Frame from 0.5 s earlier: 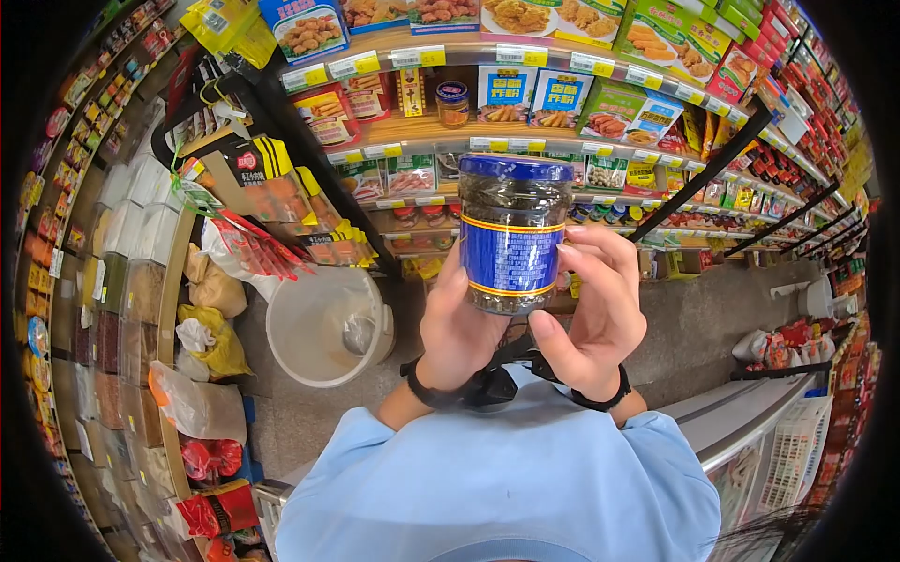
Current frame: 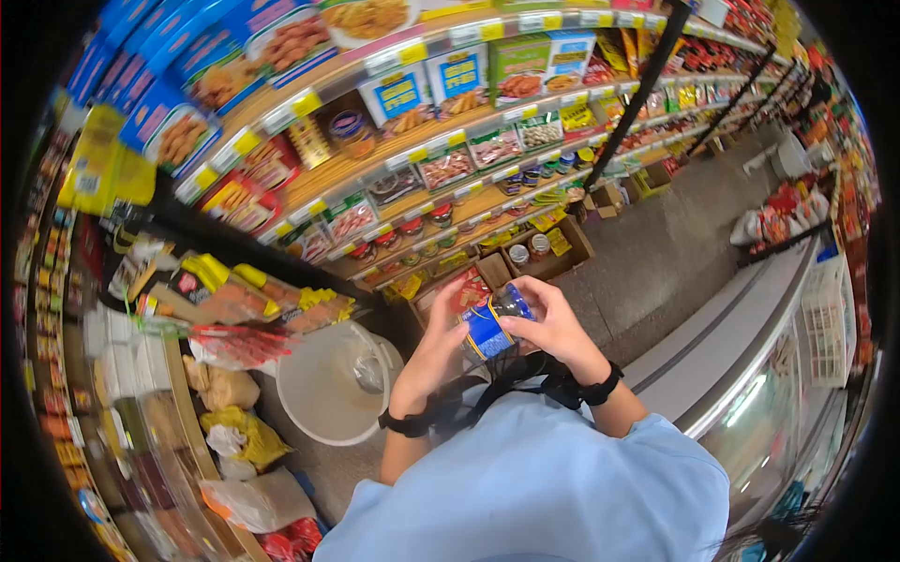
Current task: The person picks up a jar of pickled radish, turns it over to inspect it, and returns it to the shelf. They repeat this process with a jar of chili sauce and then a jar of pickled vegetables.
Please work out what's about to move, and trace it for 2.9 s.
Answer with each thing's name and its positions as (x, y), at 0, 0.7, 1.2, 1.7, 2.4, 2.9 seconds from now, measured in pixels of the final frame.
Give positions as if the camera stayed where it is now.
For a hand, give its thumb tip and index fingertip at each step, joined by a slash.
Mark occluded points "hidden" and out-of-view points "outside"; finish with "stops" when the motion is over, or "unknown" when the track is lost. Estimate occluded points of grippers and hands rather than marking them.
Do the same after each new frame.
glass jar of dark pickled vegetables with blue lid and label: (496, 322) (489, 195) (483, 200) (474, 196) stops
left hand: (457, 322)/(451, 281) (418, 324)/(416, 319) (423, 372)/(423, 366) (419, 376)/(421, 370) (380, 369)/(377, 358) (440, 363)/(393, 288)
right hand: (501, 319)/(504, 295) (482, 198)/(496, 191) (482, 175)/(477, 177) (469, 191)/(476, 180) (431, 320)/(415, 308) (416, 305)/(394, 265)

